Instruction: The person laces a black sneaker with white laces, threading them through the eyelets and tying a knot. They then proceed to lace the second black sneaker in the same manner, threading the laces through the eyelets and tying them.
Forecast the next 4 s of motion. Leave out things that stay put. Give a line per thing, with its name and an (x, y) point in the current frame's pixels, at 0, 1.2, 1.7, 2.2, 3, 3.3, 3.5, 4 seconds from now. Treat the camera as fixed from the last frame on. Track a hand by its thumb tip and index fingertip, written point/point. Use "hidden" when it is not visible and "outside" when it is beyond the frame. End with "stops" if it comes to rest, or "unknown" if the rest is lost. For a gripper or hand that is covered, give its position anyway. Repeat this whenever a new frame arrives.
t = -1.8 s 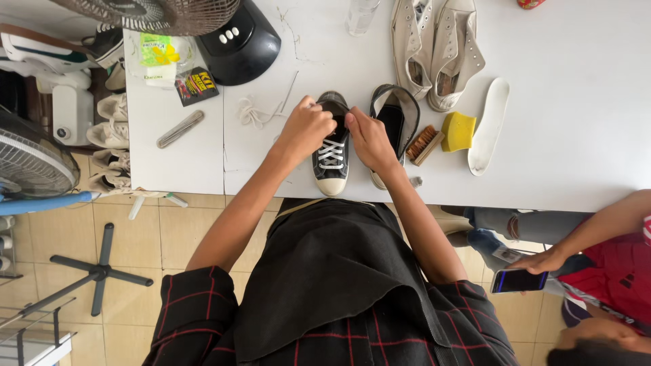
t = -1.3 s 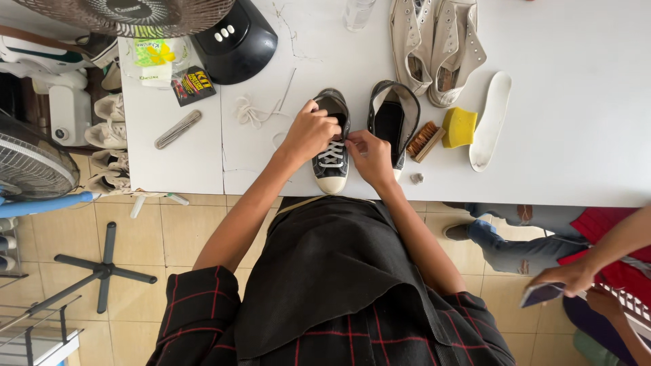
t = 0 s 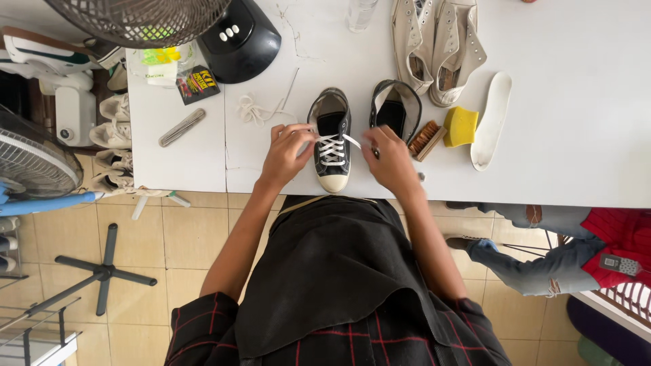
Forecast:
left hand: (314, 140)/(316, 141) (324, 148)/(316, 142) (314, 142)/(315, 139) (314, 143)/(308, 132) (310, 139)/(305, 116) (290, 151)/(294, 147) (283, 157)/(292, 158) (326, 140)/(323, 148)
right hand: (363, 146)/(363, 139) (360, 140)/(356, 138) (361, 139)/(358, 136) (362, 138)/(358, 135) (349, 141)/(347, 130) (368, 149)/(364, 137) (373, 159)/(361, 154) (342, 137)/(355, 130)

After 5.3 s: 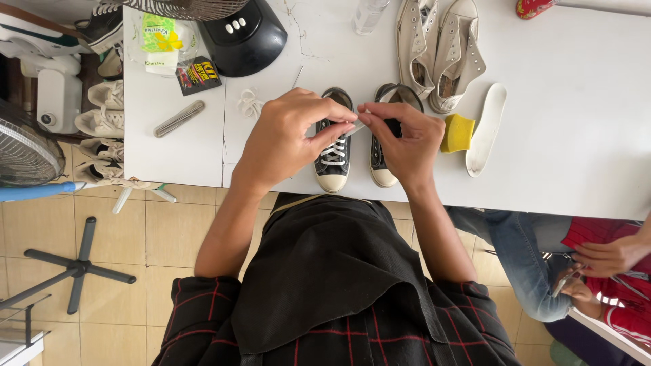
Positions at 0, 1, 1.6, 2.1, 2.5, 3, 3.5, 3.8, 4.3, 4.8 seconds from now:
left hand: (350, 126)/(352, 122) (326, 166)/(329, 159) (318, 131)/(319, 124) (312, 125)/(312, 126) (276, 155)/(276, 153) (320, 137)/(320, 130) (317, 137)/(315, 121) (310, 131)/(309, 136) (306, 151)/(308, 123) (311, 141)/(327, 128)
right hand: (357, 115)/(366, 106) (387, 96)/(383, 91) (333, 126)/(333, 130) (328, 136)/(323, 125) (347, 139)/(348, 122) (334, 134)/(345, 139) (340, 115)/(339, 104) (344, 116)/(350, 119) (323, 143)/(324, 139) (333, 160)/(323, 158)

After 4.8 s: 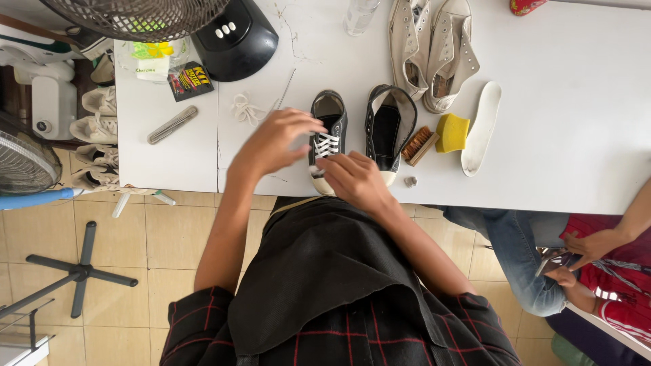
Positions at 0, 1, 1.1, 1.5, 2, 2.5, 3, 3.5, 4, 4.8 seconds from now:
left hand: (305, 146)/(320, 133) (335, 124)/(330, 127) (333, 124)/(329, 127) (330, 127)/(329, 131) (339, 131)/(335, 130) (314, 143)/(319, 140) (309, 137)/(309, 132) (300, 121)/(299, 137) (335, 108)/(338, 105) (313, 127)/(310, 120)
right hand: (327, 166)/(317, 164) (345, 113)/(335, 113) (342, 113)/(339, 124) (354, 113)/(347, 127) (355, 128)/(358, 122) (416, 152)/(410, 153) (346, 138)/(345, 135) (366, 134)/(360, 135) (347, 105)/(352, 95) (334, 127)/(335, 131)

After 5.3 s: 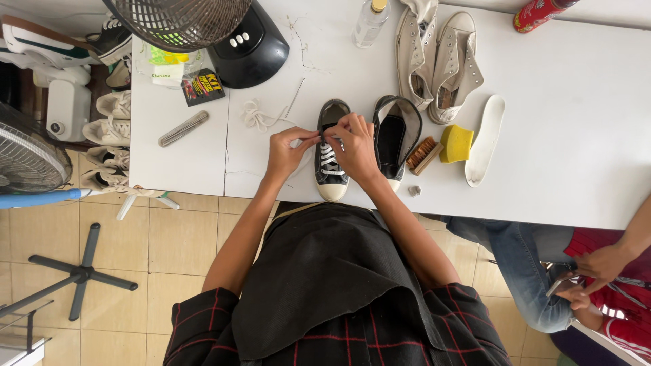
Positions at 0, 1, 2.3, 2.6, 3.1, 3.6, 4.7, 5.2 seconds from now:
left hand: (320, 137)/(320, 134) (320, 148)/(309, 139) (339, 157)/(332, 156) (341, 152)/(342, 147) (342, 124)/(337, 127) (342, 131)/(341, 132) (316, 138)/(315, 134) (308, 125)/(307, 128)
right hand: (326, 136)/(328, 136) (352, 128)/(347, 128) (352, 154)/(348, 151) (353, 140)/(352, 138) (355, 121)/(346, 118) (349, 138)/(354, 132) (355, 140)/(355, 134) (382, 158)/(376, 150)

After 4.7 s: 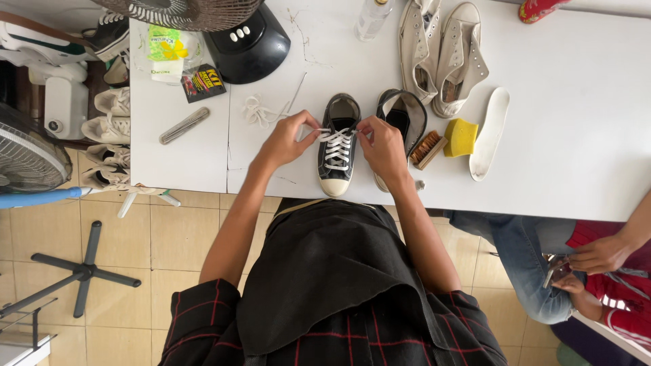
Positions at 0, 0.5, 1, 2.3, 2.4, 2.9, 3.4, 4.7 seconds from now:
left hand: (320, 134)/(319, 129) (312, 120)/(311, 124) (338, 118)/(340, 116) (361, 114)/(363, 109) (360, 110)/(359, 104) (347, 116)/(353, 114) (344, 112)/(346, 112) (317, 130)/(319, 130)
right hand: (359, 134)/(359, 129) (387, 153)/(381, 145) (380, 131)/(378, 126) (354, 108)/(351, 103) (351, 115)/(345, 110) (357, 104)/(355, 97) (342, 116)/(344, 112) (356, 141)/(357, 138)

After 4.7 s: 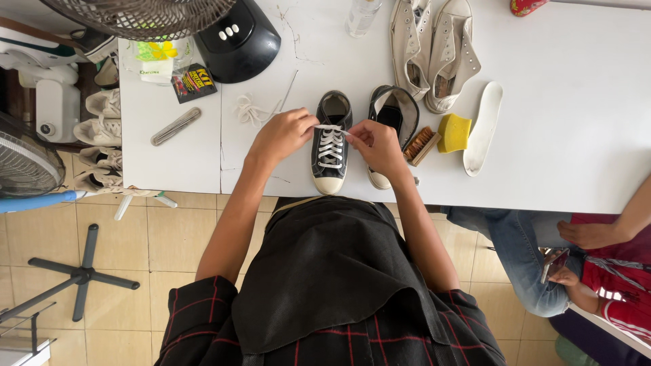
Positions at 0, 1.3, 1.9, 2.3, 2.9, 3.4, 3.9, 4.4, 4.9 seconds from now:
black sneaker with white toe cap: (331, 143) (331, 143) (331, 143) (331, 143) (331, 143) (331, 143) (331, 143) (331, 143) (320, 82)
white shoelace: (331, 142) (329, 145) (330, 144) (330, 144) (329, 143) (329, 142) (331, 138) (332, 138) (320, 79)
left hand: (309, 128)/(311, 129) (333, 128)/(336, 113) (333, 125)/(335, 122) (332, 121)/(334, 118) (333, 119)/(332, 118) (330, 120)/(329, 119) (323, 116)/(322, 117) (323, 150)/(307, 122) (305, 125)/(297, 105)
right hand: (349, 139)/(350, 136) (330, 125)/(333, 117) (333, 127)/(339, 114) (337, 124)/(337, 120) (332, 124)/(336, 112) (335, 123)/(333, 123) (343, 130)/(345, 133) (340, 172)/(356, 158) (317, 125)/(337, 96)

